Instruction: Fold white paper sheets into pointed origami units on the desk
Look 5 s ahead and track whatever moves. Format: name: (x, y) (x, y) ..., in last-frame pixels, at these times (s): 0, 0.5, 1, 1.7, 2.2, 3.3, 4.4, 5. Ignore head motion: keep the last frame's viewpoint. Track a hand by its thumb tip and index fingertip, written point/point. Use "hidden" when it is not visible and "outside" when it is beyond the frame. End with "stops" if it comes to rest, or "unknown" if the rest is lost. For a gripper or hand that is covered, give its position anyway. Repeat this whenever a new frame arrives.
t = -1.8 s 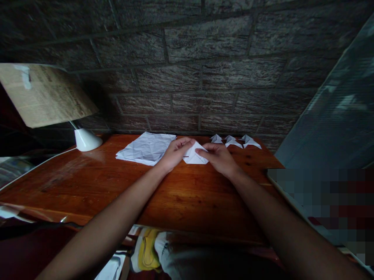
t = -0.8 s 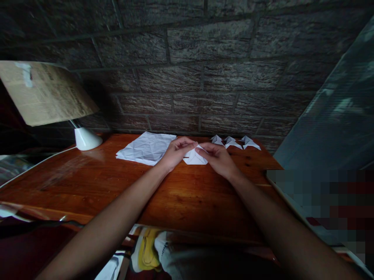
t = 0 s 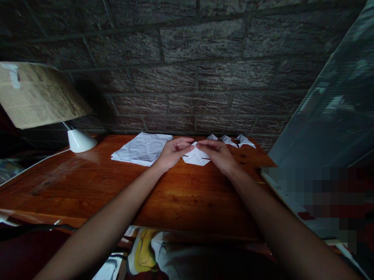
left hand: (196, 148)/(194, 141) (197, 149)/(195, 144) (197, 149)/(194, 145) (195, 148)/(194, 152) (196, 149)/(196, 153) (196, 147)/(192, 155) (196, 147)/(193, 150) (195, 148)/(194, 148)

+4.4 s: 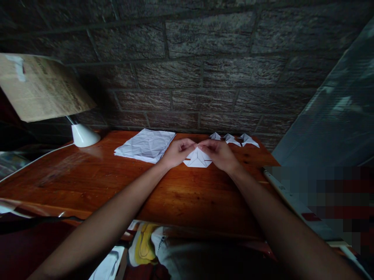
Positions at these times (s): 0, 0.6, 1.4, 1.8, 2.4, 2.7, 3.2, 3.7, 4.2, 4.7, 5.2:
left hand: (200, 145)/(196, 148) (198, 146)/(197, 146) (197, 144)/(196, 147) (197, 144)/(196, 148) (198, 143)/(195, 147) (197, 144)/(195, 146) (197, 145)/(195, 146) (198, 144)/(196, 141) (197, 143)/(194, 137) stops

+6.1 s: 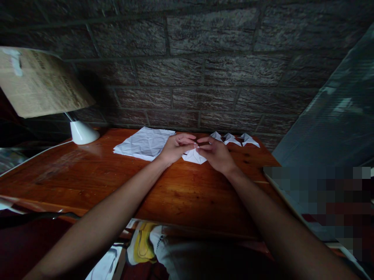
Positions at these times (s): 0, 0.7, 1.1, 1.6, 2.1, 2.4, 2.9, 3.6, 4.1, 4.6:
white folded origami paper: (194, 156) (194, 153) (194, 153) (195, 155) (196, 147) (196, 145) (195, 141) stops
right hand: (197, 150)/(196, 142) (195, 149)/(194, 148) (195, 149)/(193, 147) (195, 149)/(196, 143) (197, 148)/(196, 145) (197, 147)/(196, 143) (197, 147)/(199, 136) (199, 144)/(203, 134) (201, 142)/(206, 131) (200, 142)/(202, 141)

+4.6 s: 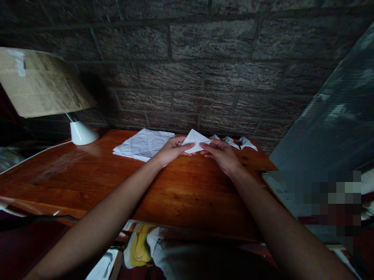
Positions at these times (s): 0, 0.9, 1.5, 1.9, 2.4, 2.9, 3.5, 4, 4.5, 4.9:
white folded origami paper: (195, 142) (193, 145) (190, 142) (191, 142) (192, 142) (198, 144) (193, 147) (191, 148) (196, 153) (200, 156)
left hand: (196, 145)/(197, 144) (198, 145)/(197, 146) (195, 143)/(194, 140) (195, 144)/(195, 138) (196, 144)/(193, 143) (190, 140)/(189, 127) (195, 142)/(191, 138) (194, 143)/(190, 138) (197, 148)/(193, 144) (202, 152)/(198, 148)
right hand: (200, 145)/(202, 144) (197, 147)/(197, 149) (197, 150)/(197, 145) (201, 140)/(198, 145) (203, 138)/(199, 144) (205, 143)/(205, 140) (197, 151)/(197, 143) (199, 146)/(198, 142) (201, 144)/(200, 143) (201, 143)/(201, 143)

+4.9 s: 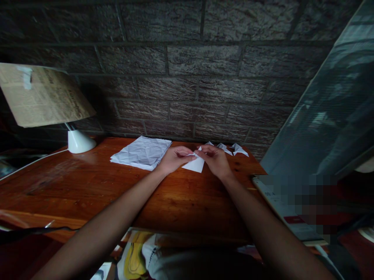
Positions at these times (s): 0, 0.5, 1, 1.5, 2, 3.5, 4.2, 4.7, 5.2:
white folded origami paper: (195, 163) (194, 162) (193, 162) (193, 161) (193, 162) (195, 157) (196, 162) (193, 150) (194, 145)
left hand: (197, 158)/(193, 155) (196, 159)/(192, 154) (195, 156)/(194, 151) (195, 156)/(195, 152) (196, 156)/(193, 151) (195, 157)/(195, 148) (197, 159)/(196, 158) (191, 148)/(187, 147) (191, 150)/(187, 148)

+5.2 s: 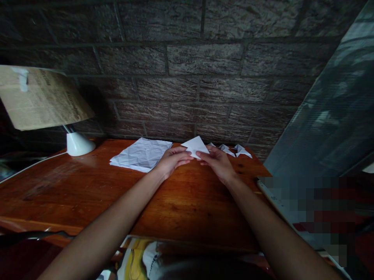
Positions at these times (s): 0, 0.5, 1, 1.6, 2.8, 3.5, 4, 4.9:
right hand: (196, 153)/(198, 149) (196, 152)/(198, 150) (193, 156)/(194, 151) (191, 159)/(189, 154) (195, 155)/(196, 151) stops

